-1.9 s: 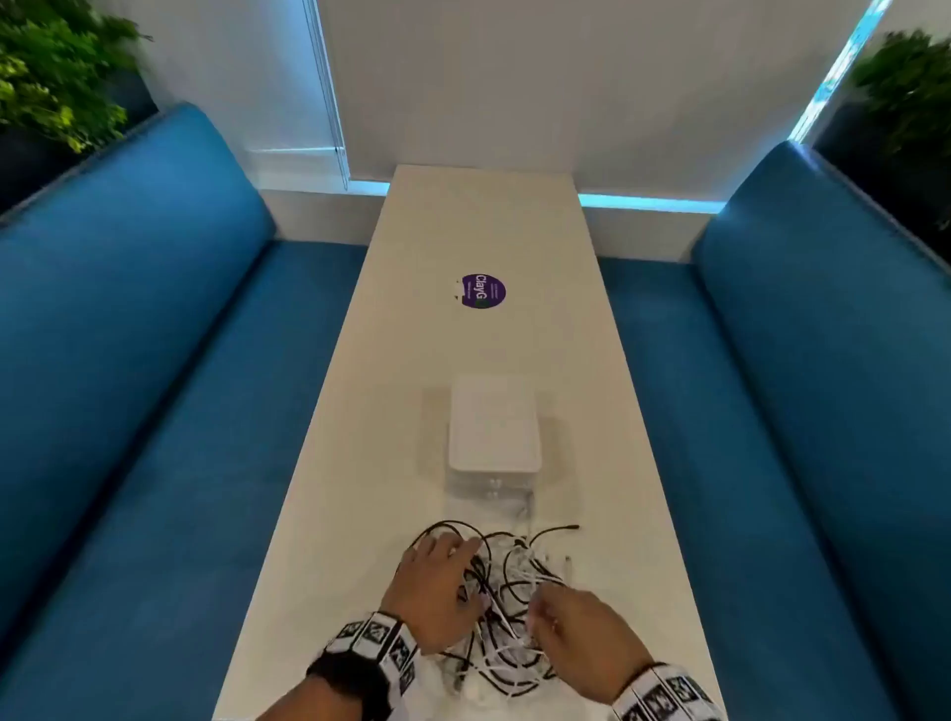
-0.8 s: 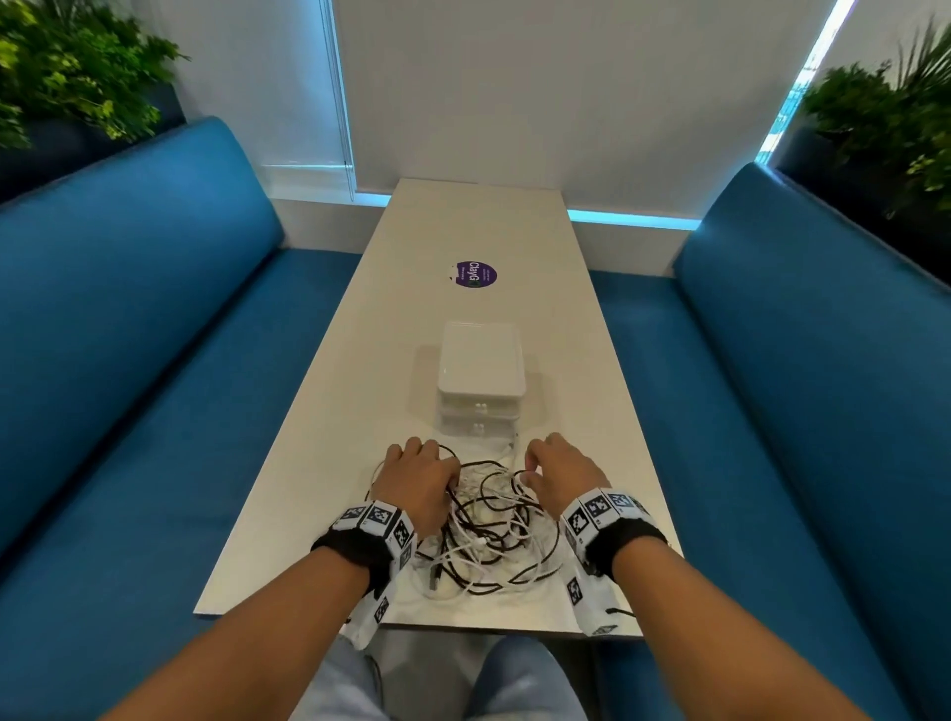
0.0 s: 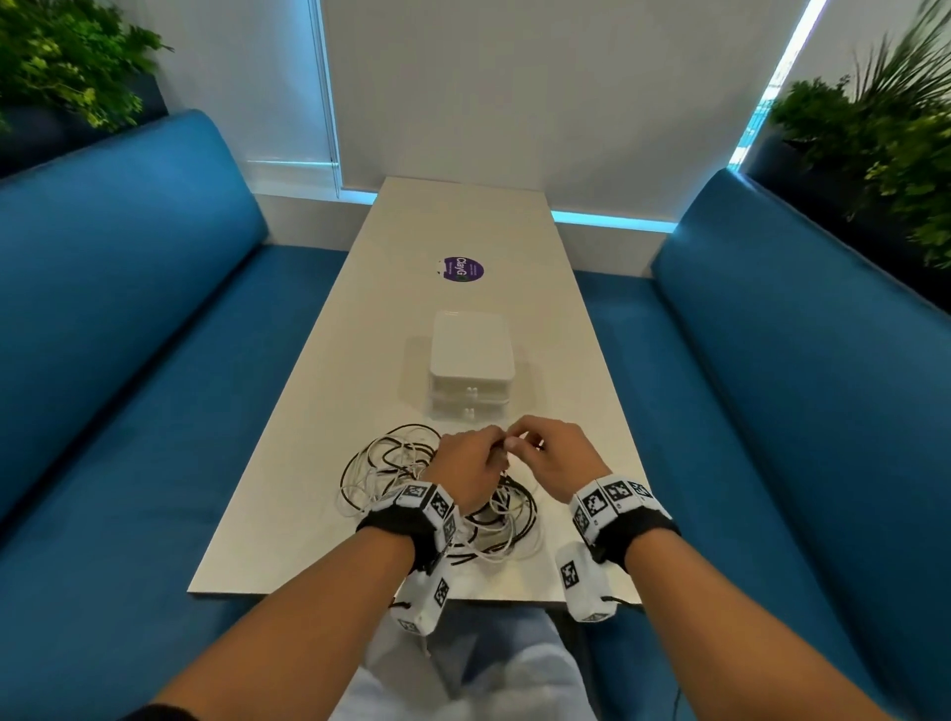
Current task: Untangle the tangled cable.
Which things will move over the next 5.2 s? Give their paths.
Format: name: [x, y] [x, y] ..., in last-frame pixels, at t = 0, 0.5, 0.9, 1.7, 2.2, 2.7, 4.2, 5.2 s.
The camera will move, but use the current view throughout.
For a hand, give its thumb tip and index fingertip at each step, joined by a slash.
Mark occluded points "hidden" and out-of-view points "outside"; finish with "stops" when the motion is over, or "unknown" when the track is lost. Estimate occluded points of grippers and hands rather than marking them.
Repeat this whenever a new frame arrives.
tangled bundle of black and white cables: [446, 495] [450, 504] [449, 510] [433, 494] [415, 483] [416, 485] [407, 484] [408, 482]
thin black cable: [505, 439] [499, 437] [497, 456] [501, 465] [514, 466] [490, 476] [522, 480] [521, 474]
left hand: [503, 448]/[510, 444] [478, 448]/[480, 461] [476, 456]/[476, 460] [478, 478]/[488, 479] [469, 475]/[461, 482] [478, 480]/[473, 482] [463, 491]/[459, 496] [462, 489]/[451, 497]
right hand: [508, 439]/[509, 444] [518, 427]/[525, 422] [506, 437]/[501, 452] [512, 477]/[503, 481] [539, 455]/[536, 462] [490, 482]/[493, 490] [531, 476]/[536, 482] [528, 472]/[523, 468]

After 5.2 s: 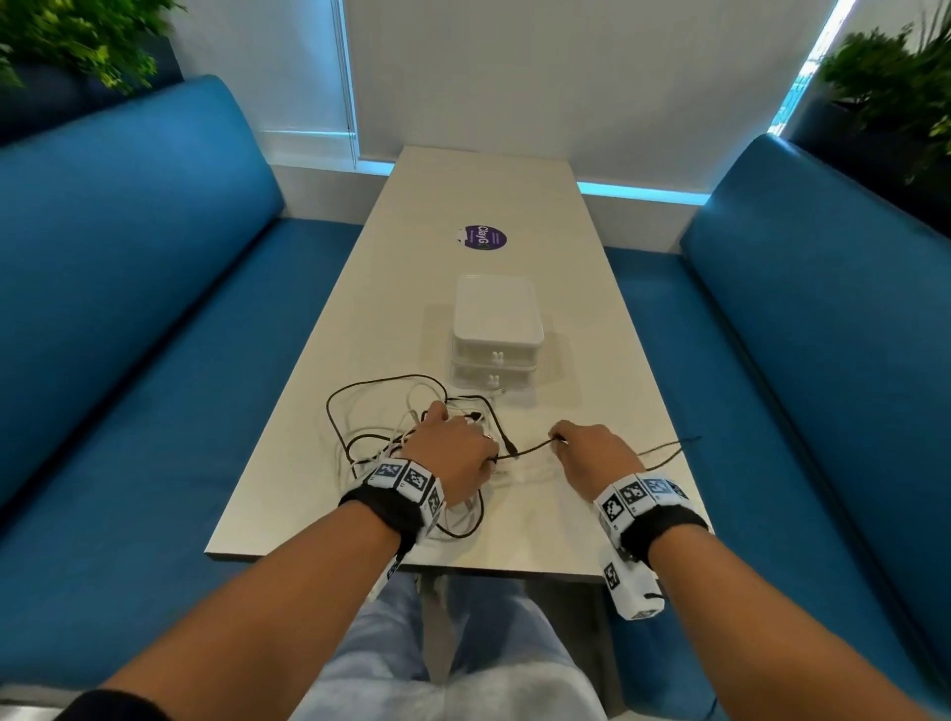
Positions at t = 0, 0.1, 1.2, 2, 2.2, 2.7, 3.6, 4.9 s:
tangled bundle of black and white cables: [431, 446] [431, 449] [473, 459] [470, 454] [471, 455] [477, 452] [483, 453] [478, 464]
left hand: [488, 454]/[476, 463] [491, 454]/[483, 461] [489, 438]/[477, 420] [444, 438]/[485, 410] [448, 440]/[496, 408] [449, 438]/[485, 419] [464, 440]/[450, 447] [447, 426]/[469, 416]
right hand: [557, 439]/[552, 435] [526, 451]/[516, 431] [515, 439]/[533, 448] [532, 440]/[544, 452] [531, 433]/[545, 449] [527, 437]/[549, 460] [533, 435]/[551, 459] [549, 428]/[544, 434]

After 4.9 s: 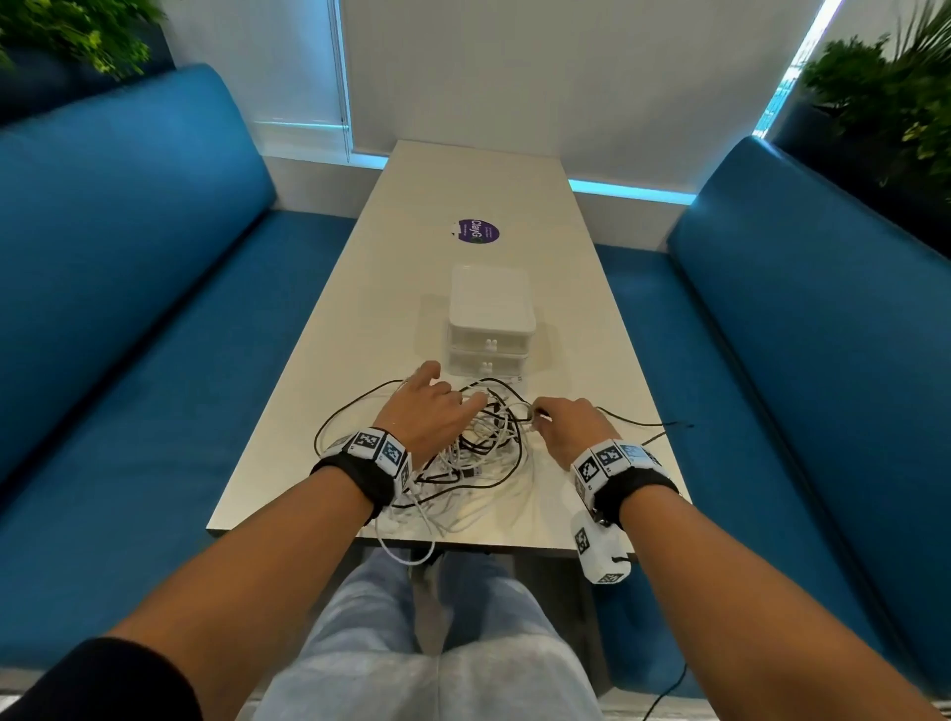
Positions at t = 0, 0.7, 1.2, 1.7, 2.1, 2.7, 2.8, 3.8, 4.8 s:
thin black cable: [538, 415] [543, 413] [546, 417] [552, 422] [546, 418] [568, 413] [578, 411] [557, 413] [563, 414]
left hand: [442, 409]/[464, 400] [465, 402]/[458, 403] [474, 412]/[454, 413] [479, 413]/[451, 408] [465, 437]/[444, 420] [446, 405]/[445, 397] [437, 395]/[437, 388] [462, 395]/[441, 405] [439, 393]/[461, 395]
right hand: [540, 412]/[535, 419] [542, 417]/[552, 425] [547, 422]/[556, 428] [558, 427]/[564, 431] [547, 423]/[555, 427] [584, 418]/[586, 420] [595, 418]/[596, 421] [546, 421]/[563, 423] [559, 421]/[574, 423]

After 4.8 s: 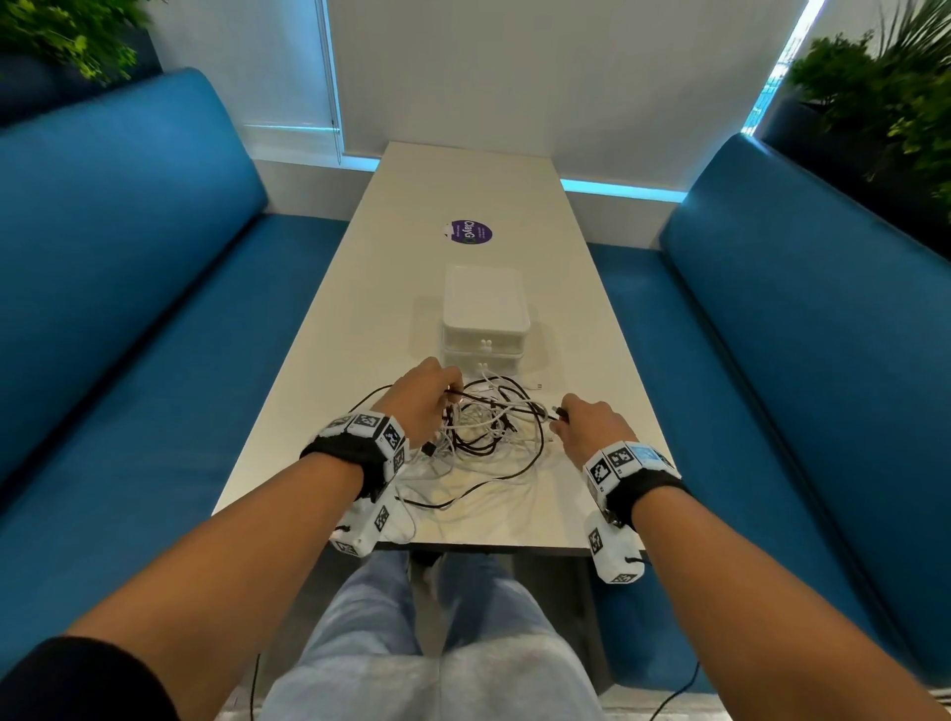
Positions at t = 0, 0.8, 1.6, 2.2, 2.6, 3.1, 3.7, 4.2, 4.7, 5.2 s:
tangled bundle of black and white cables: [475, 433] [466, 433] [457, 432] [453, 436] [453, 436] [458, 438] [466, 432] stops
thin black cable: [559, 413] [580, 418] [579, 417] [565, 424] [563, 415] [609, 437] [611, 445] [611, 447] [613, 446] [623, 452]
left hand: [434, 395]/[457, 396] [486, 424]/[513, 408] [496, 421]/[486, 435] [491, 426]/[486, 423] [493, 425]/[488, 425] [498, 427]/[497, 427] [431, 414]/[436, 397] [473, 387]/[458, 432] [460, 404]/[465, 422] [448, 441]/[457, 434]
right hand: [555, 420]/[569, 421] [585, 419]/[590, 431] [580, 418]/[583, 421] [516, 424]/[519, 434] [556, 415]/[553, 427] [514, 436]/[510, 422] [505, 424]/[527, 433] [506, 424]/[532, 439] stops

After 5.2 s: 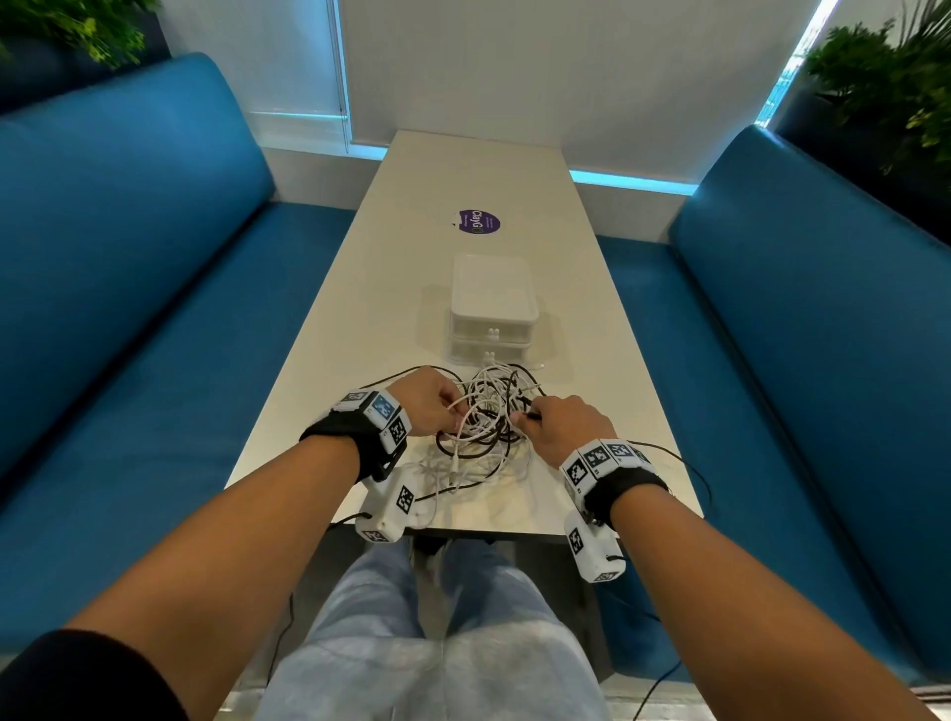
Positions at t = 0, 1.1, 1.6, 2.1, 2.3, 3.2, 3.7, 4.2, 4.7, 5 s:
thin black cable: [630, 442] [641, 446] [651, 448] [647, 440] [646, 435] [588, 494] [596, 505] stops
left hand: [455, 428]/[464, 421] [481, 407]/[462, 384] [472, 366]/[448, 386] [546, 404]/[549, 404] [518, 417]/[517, 413] [507, 408]/[508, 403] [484, 419]/[493, 397] [484, 410]/[500, 388] [496, 408]/[496, 394] [484, 406]/[479, 389]
right hand: [516, 412]/[541, 428] [514, 409]/[547, 436] [517, 408]/[566, 442] [543, 415]/[550, 421] [530, 427]/[561, 432] [530, 411]/[535, 423] [549, 413]/[551, 424] [528, 399]/[549, 422] [528, 401]/[541, 418] [542, 395]/[558, 415]

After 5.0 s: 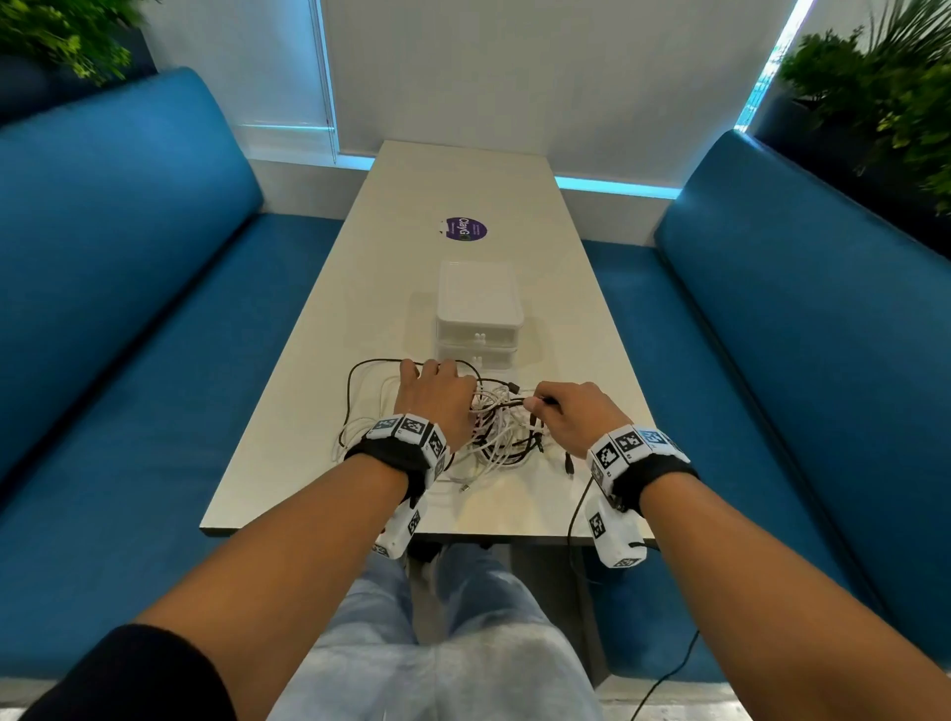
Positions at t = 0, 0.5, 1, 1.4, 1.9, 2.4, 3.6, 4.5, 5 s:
tangled bundle of black and white cables: [480, 425] [469, 430] [471, 428] [471, 430] [465, 430] [454, 429] [440, 427] [427, 434] [433, 435]
thin black cable: [580, 502] [581, 506] [588, 509] [584, 513] [609, 530] [625, 542] [573, 514] [582, 501] [569, 495]
left hand: [471, 410]/[466, 393] [508, 414]/[515, 403] [499, 416]/[502, 407] [493, 416]/[498, 403] [455, 415]/[466, 398] [442, 413]/[455, 396] [517, 394]/[504, 393] [502, 432]/[513, 430] [476, 505]/[515, 416]
right hand: [528, 397]/[543, 417] [530, 405]/[543, 425] [529, 413]/[542, 433] [528, 408]/[542, 431] [611, 412]/[619, 429] [651, 435]/[651, 441] [572, 395]/[566, 398] [560, 393]/[563, 407] [532, 396]/[535, 412]

